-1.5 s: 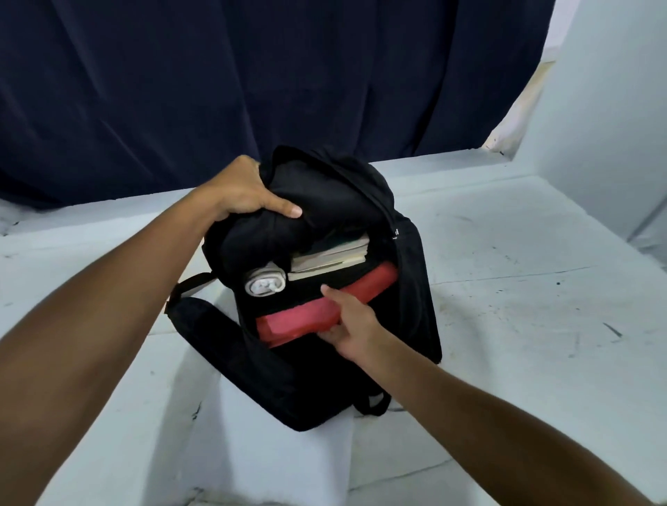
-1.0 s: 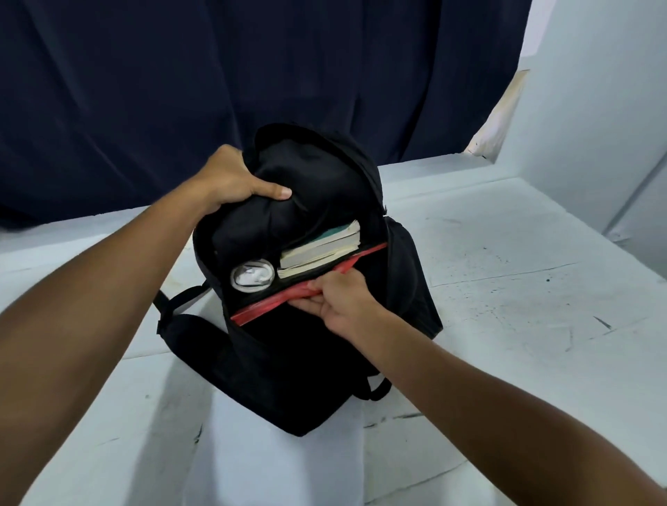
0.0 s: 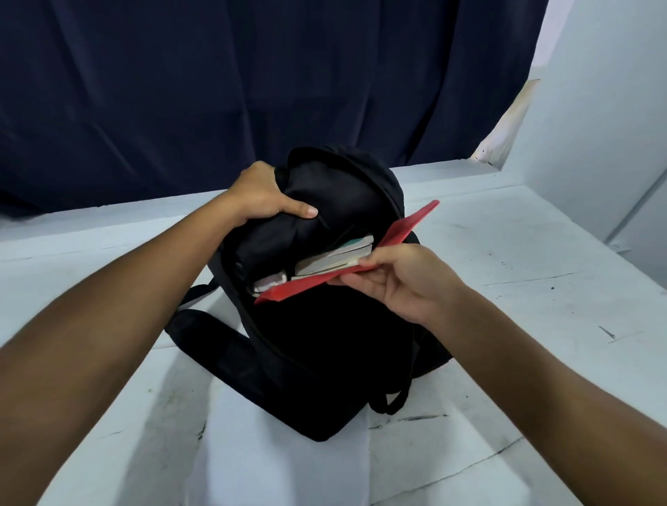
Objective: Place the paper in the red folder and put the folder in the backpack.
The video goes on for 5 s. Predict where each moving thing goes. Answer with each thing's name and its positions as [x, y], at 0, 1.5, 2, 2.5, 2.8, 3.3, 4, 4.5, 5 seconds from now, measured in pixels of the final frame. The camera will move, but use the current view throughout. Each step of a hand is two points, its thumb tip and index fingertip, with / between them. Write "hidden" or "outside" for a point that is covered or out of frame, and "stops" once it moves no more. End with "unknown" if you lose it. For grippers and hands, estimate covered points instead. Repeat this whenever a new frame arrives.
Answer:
red string-tie folder: [349, 266] [431, 392] outside outside outside outside outside outside outside
black backpack: [318, 297] [337, 258] stops
left hand: [318, 215]/[298, 198] [152, 300]/[231, 312] outside outside outside outside outside outside outside
right hand: [358, 267]/[338, 263] [580, 334]/[547, 334] [185, 328]/[164, 317] outside outside outside outside outside outside

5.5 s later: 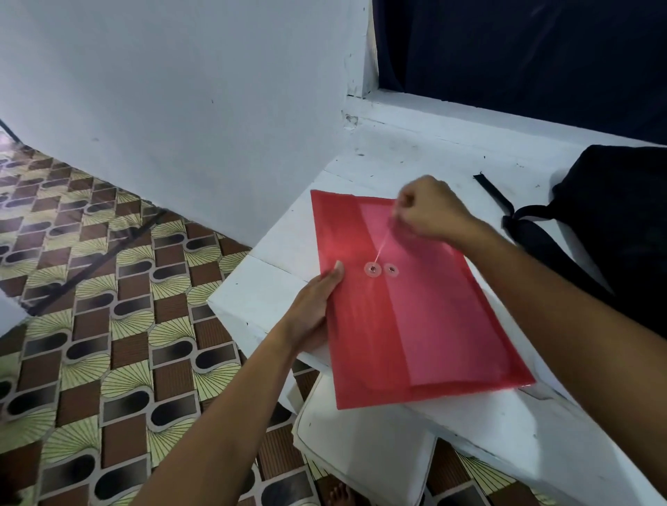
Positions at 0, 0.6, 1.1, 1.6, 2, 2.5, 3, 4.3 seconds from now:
red string-tie folder: [406, 297] [407, 294] [415, 300] [411, 301] [408, 312] [403, 298] [405, 262] [349, 254]
black backpack: [620, 230] [620, 230] [620, 230] [620, 230] [620, 230] [620, 230] [620, 230] outside
left hand: [341, 264]/[365, 273] [340, 261]/[364, 268] [347, 229]/[362, 242] [247, 246]/[261, 251] [218, 237]/[208, 227] [321, 214]/[320, 212] [313, 251]/[316, 256] [494, 289]/[464, 271]
right hand: [406, 217]/[400, 222] [391, 185]/[372, 173] [337, 197]/[323, 194] [361, 196]/[353, 193] [342, 299]/[374, 280] [342, 269]/[329, 275] [431, 306]/[415, 306] [636, 306]/[627, 287]

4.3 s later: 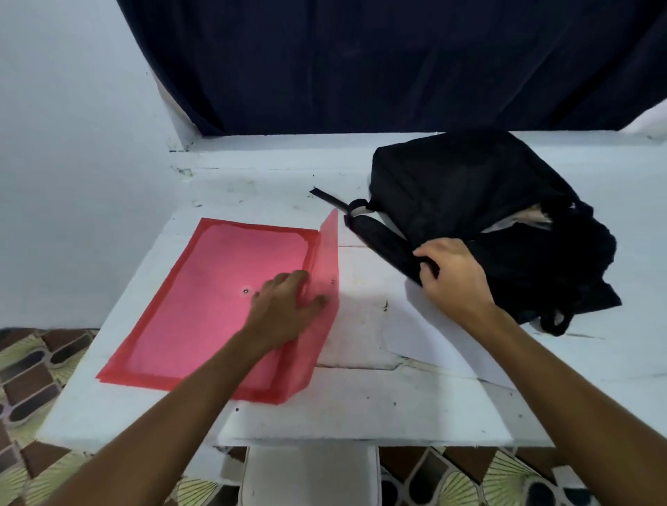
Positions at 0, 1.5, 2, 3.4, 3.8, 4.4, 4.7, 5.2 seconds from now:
red string-tie folder: [224, 303] [206, 289] [206, 289] [206, 289] [206, 289] [206, 289] [233, 313] [224, 295]
black backpack: [490, 224] [611, 194] [654, 213] [553, 220] stops
white sheet of paper: [438, 339] [438, 339] [438, 339] [427, 315] [399, 276] [307, 202] [280, 217] [379, 265]
left hand: [327, 294]/[309, 285] [480, 194]/[478, 185] [550, 201]/[538, 201] [422, 269]/[413, 269] [379, 248]/[369, 236] [239, 296]/[247, 296] [316, 321]/[317, 303] [285, 324]/[289, 313]
right hand: [427, 265]/[418, 253] [612, 188]/[603, 194] outside [462, 302]/[445, 273] [456, 254]/[457, 234] [351, 222]/[344, 212] [314, 232]/[315, 225] [413, 254]/[415, 246]

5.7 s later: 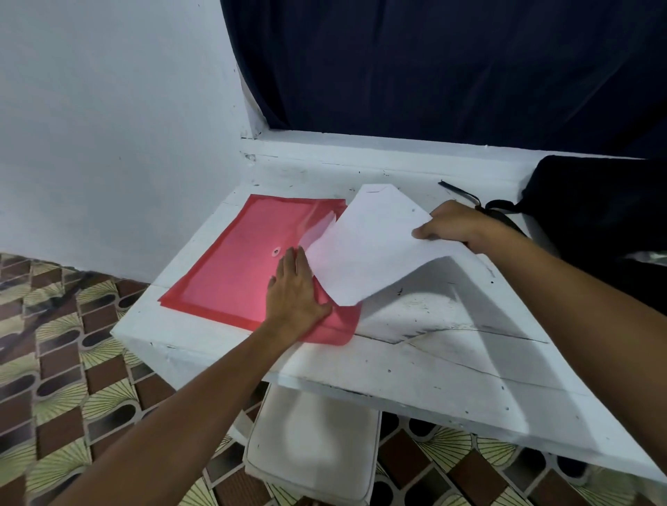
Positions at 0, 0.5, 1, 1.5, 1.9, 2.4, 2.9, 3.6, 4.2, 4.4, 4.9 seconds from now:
red string-tie folder: [258, 263] [266, 261] [272, 255] [278, 256] [289, 253] [294, 259] [308, 264] [329, 279] [332, 223] [350, 236] [375, 336]
white sheet of paper: [377, 245] [363, 257] [336, 258] [335, 252] [340, 245] [341, 249] [362, 226] hidden hidden hidden hidden
left hand: [336, 310]/[296, 249] [317, 320]/[309, 248] [312, 268]/[311, 236] [307, 261]/[309, 238] [317, 258]/[318, 235] [322, 261]/[325, 241] [352, 256]/[353, 241] [276, 251]/[280, 242] [287, 224]/[281, 217] [200, 214]/[260, 221] [300, 237]/[313, 266]
right hand: [415, 235]/[429, 236] [396, 232]/[398, 235] [356, 248]/[360, 221] [343, 263]/[337, 260] [349, 244]/[342, 247] [350, 240]/[347, 241] [358, 256]/[355, 255] [391, 259]/[389, 255] [385, 238]/[397, 223] [416, 233]/[418, 209] [402, 248]/[380, 227]

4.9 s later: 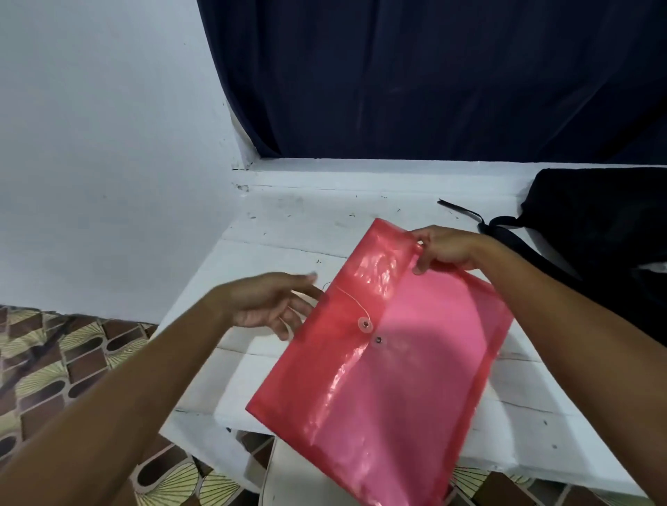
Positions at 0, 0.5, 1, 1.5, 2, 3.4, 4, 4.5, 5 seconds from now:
red string-tie folder: [391, 365] [382, 336] [381, 343] [371, 342] [371, 349] [367, 356] [372, 356] stops
left hand: [320, 282]/[331, 307] [334, 319]/[339, 294] [330, 330]/[328, 303] [323, 331]/[320, 306] [322, 331]/[318, 307] [312, 330]/[326, 330] [310, 306]/[331, 323] [310, 313]/[330, 326] [304, 305]/[328, 319]
right hand: [419, 277]/[394, 257] [325, 300]/[328, 281] [393, 290]/[398, 294] [353, 316]/[359, 320] [362, 323]/[364, 325] [329, 336]/[326, 345] [319, 322]/[325, 321] [346, 327]/[347, 333] [323, 321]/[324, 319]

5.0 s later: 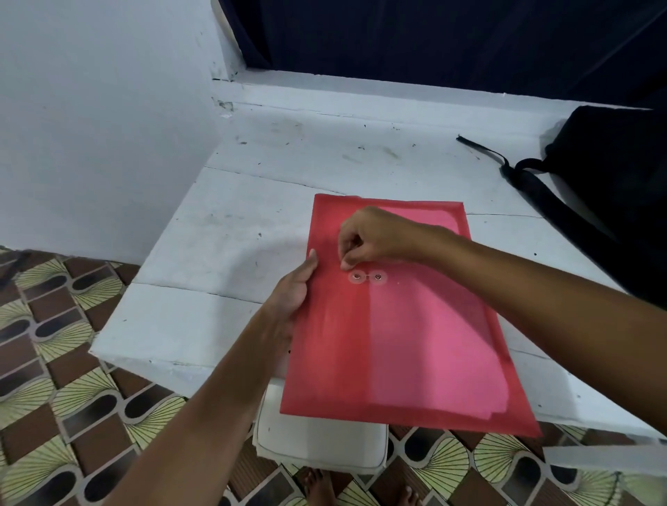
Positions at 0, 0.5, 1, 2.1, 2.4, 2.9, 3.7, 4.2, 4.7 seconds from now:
red string-tie folder: [398, 308] [392, 297] [394, 311] [390, 302] [392, 298] [395, 310] [417, 293] [647, 210] outside
left hand: [318, 250]/[344, 266] [321, 251]/[344, 266] [321, 254]/[342, 273] [322, 256]/[344, 271] [321, 252]/[343, 268] [324, 254]/[344, 274] [381, 214]/[391, 238] outside outside
right hand: [341, 268]/[342, 266] [386, 260]/[387, 258] [361, 287]/[365, 310] [339, 278]/[347, 286] [381, 259]/[382, 266] [349, 273]/[357, 281] [453, 205]/[470, 161] outside outside

